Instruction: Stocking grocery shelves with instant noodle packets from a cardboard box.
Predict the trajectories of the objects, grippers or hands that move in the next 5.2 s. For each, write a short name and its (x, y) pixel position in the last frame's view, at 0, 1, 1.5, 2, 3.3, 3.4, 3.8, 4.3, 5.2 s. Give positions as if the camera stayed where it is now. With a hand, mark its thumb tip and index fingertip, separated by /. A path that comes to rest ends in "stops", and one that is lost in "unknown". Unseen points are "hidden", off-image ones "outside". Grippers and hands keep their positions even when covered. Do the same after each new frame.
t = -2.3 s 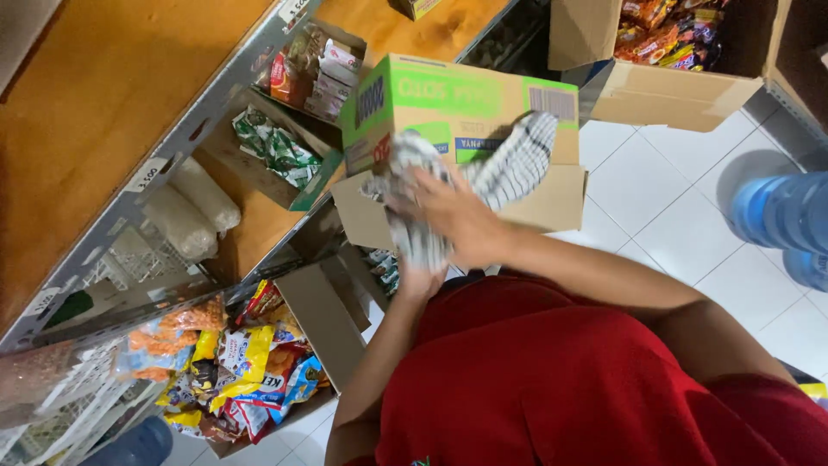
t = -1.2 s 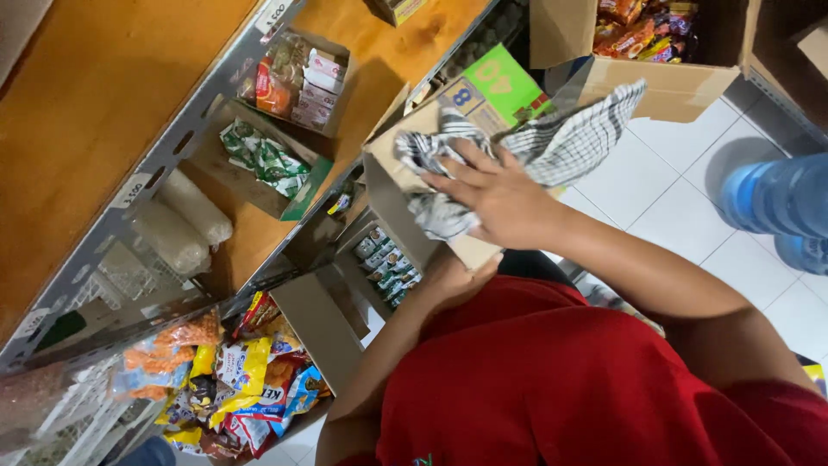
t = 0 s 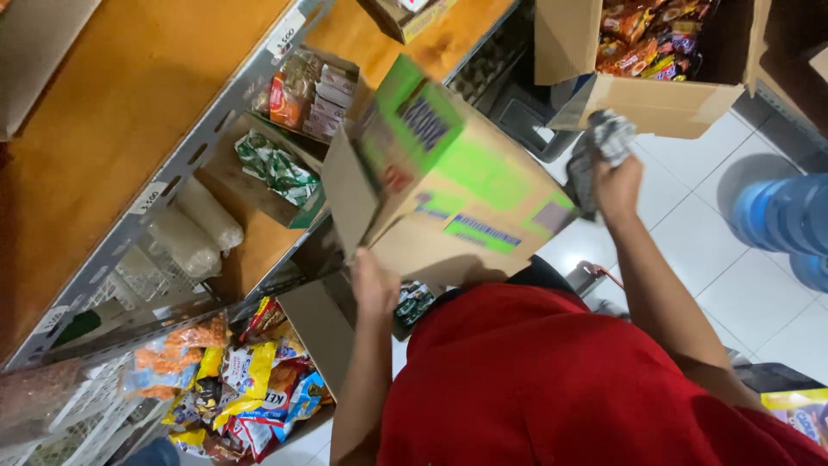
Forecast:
empty cardboard box with green print: (440, 181) (653, 78) (665, 34) outside outside outside outside outside outside
checkered cloth: (602, 153) (722, 128) (727, 134) (735, 111) (342, 106) (343, 100) outside outside outside
left hand: (364, 247)/(377, 227) (463, 179)/(400, 107) (467, 169)/(431, 123) (268, 97)/outside unknown
right hand: (595, 153)/(596, 153) (714, 104)/(723, 99) (725, 121)/(747, 119) (792, 19)/(774, 27) (291, 58)/(308, 66) (288, 68)/(326, 71) outside outside outside

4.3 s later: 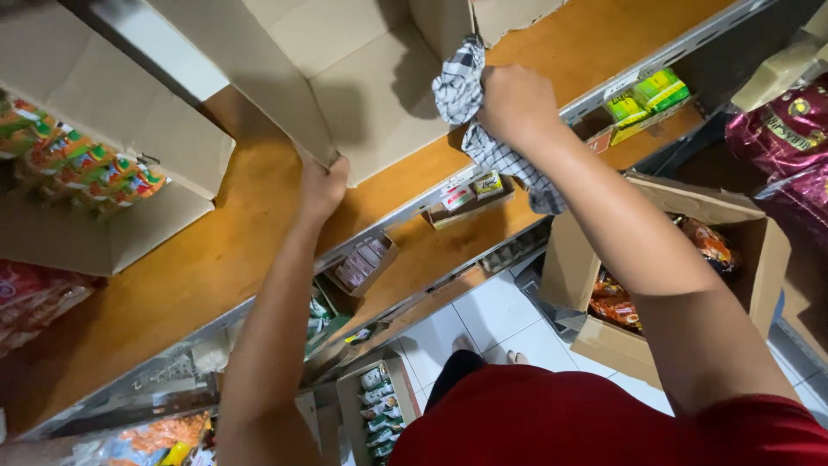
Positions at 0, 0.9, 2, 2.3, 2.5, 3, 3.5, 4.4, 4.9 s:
empty cardboard box with green print: (356, 65) (349, 7) (346, 88) (326, 112) (258, 152) (258, 152) (258, 152) (258, 152) (351, 94)
checkered cloth: (481, 123) (500, 82) (480, 126) (480, 126) (485, 127) (306, 225) (359, 215) (481, 140) (476, 117)
left hand: (339, 160)/(318, 125) (363, 117)/(315, 77) (346, 139)/(334, 116) (351, 146)/(331, 114) (342, 174)/(291, 133) (239, 280)/(220, 263) (203, 223)/(191, 236) (303, 191)/(256, 168) (337, 136)/(274, 94)
right hand: (486, 107)/(493, 92) (496, 60)/(499, 48) (483, 117)/(484, 83) (481, 118)/(483, 88) (492, 115)/(493, 87) (315, 214)/(269, 194) (346, 201)/(320, 177) (477, 93)/(476, 62) (471, 81)/(474, 60)

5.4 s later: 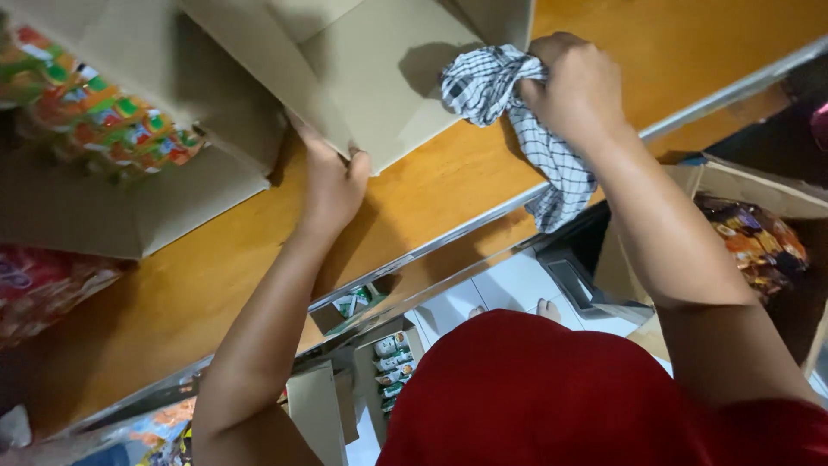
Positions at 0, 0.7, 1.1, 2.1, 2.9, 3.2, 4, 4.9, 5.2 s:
empty cardboard box with green print: (369, 58) (392, 86) (392, 86) (392, 86) (392, 86) (392, 86) (392, 86) (463, 79) (480, 58)
checkered cloth: (517, 114) (319, 329) (249, 283) stops
black and orange noodle packet: hidden hidden hidden hidden (730, 310) (679, 317) (610, 283) (485, 121) (431, 84)
left hand: (357, 153)/(300, 98) (323, 301)/(269, 270) (255, 292)/(216, 225) (484, 300)/(492, 291) (657, 300)/(663, 270) (665, 296)/(675, 291) (588, 268)/(591, 261) (428, 162)/(344, 120) (423, 167)/(372, 118)
right hand: (530, 83)/(540, 56) (508, 228)/(505, 118) (517, 84)/(551, 53) (734, 288)/(799, 293) (745, 348)/(777, 326) (705, 360)/(740, 319) (627, 314)/(641, 257) (494, 123)/(507, 61) (436, 77)/(467, 13)

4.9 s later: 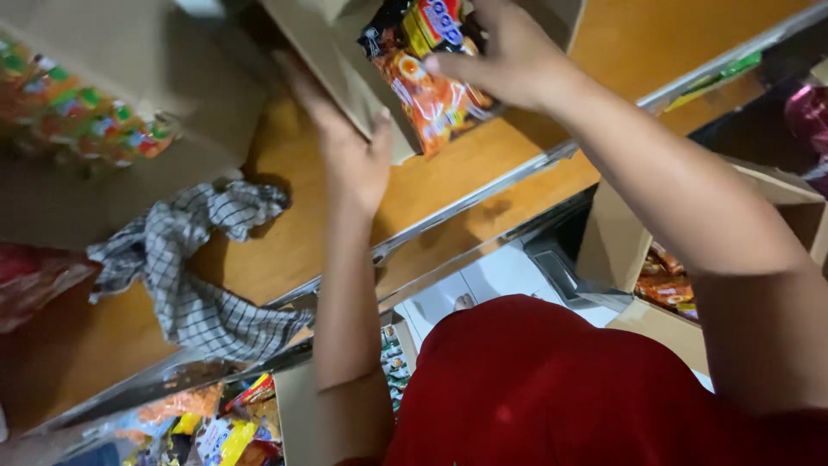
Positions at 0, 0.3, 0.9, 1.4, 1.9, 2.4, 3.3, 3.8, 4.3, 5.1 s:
empty cardboard box with green print: (414, 52) (428, 33) (412, 25) (390, 122) stops
black and orange noodle packet: (427, 71) (379, 52) (355, 34) (378, 86) stops
black and orange noodle packet: hidden hidden hidden hidden hidden (763, 328) (728, 269) (663, 212) (421, 13) (438, 6)
left hand: (379, 117)/(291, 75) (379, 130)/(324, 85) (376, 139)/(333, 101) (404, 170)/(388, 144) (577, 288)/(592, 271) (677, 317)/(693, 302) (682, 274)/(690, 261) (557, 213)/(539, 170) (486, 163)/(453, 110) (494, 164)/(460, 108)
right hand: (433, 70)/(439, 13) (382, 43)/outside (379, 97)/(340, 39) (412, 117)/(404, 65) (821, 328)/outside (755, 343)/(782, 343) (787, 302)/outside (714, 259)/(747, 170) outside (443, 30)/outside

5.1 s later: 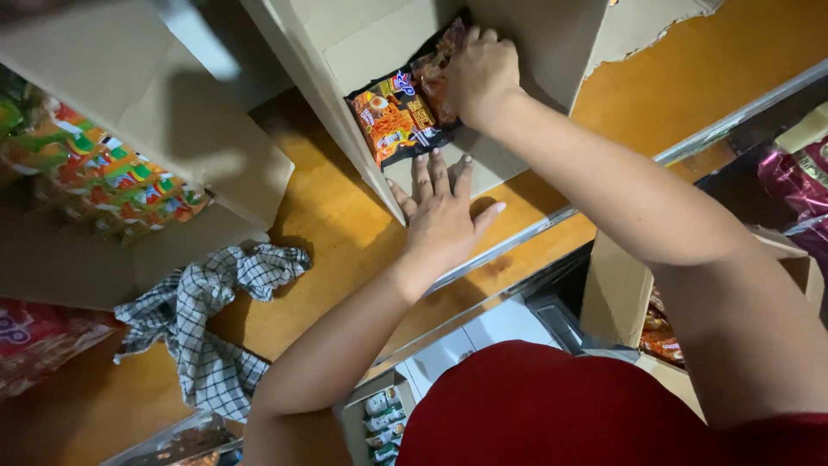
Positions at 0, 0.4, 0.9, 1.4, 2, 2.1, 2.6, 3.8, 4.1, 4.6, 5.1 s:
black and orange noodle packet: (442, 71) (439, 67) (475, 107) stops
black and orange noodle packet: hidden hidden hidden (719, 385) (694, 374) (718, 373) (728, 345) (460, 172) (366, 129) (370, 137) (398, 187)
left hand: (498, 209)/(464, 159) (495, 207)/(462, 156) (508, 227)/(487, 185) (553, 356)/(578, 311) (663, 364)/(682, 342) (690, 377)/(715, 341) (701, 352)/(701, 339) (468, 263)/(433, 220) (478, 265)/(444, 221) (489, 269)/(454, 221) (503, 306)/(485, 258)
right hand: (447, 91)/(472, 56) (424, 112)/(427, 65) (454, 165)/(444, 124) outside (701, 399)/(711, 376) (721, 401)/(732, 377) (789, 369)/(802, 331) (490, 168)/(503, 110) (371, 98)/(385, 77) (358, 126)/(355, 71) (384, 166)/(385, 125)

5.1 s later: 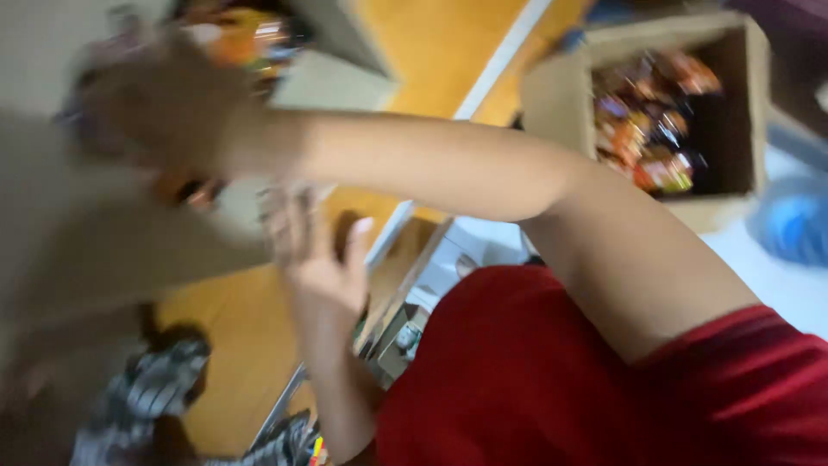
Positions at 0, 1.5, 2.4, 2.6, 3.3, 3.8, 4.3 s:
black and orange noodle packet: hidden (627, 196) (603, 192) (552, 175) (217, 52) outside outside
left hand: (361, 226)/(313, 192) (604, 171)/(605, 136) (554, 191)/(554, 187) (492, 182)/(498, 173) (211, 122)/(199, 83) (255, 103)/(147, 83) (233, 106)/(126, 68)
right hand: (138, 167)/(95, 120) (670, 164)/(656, 176) (555, 171)/(577, 156) (553, 145)/(555, 107) (331, 116)/(224, 88) outside (179, 31)/outside

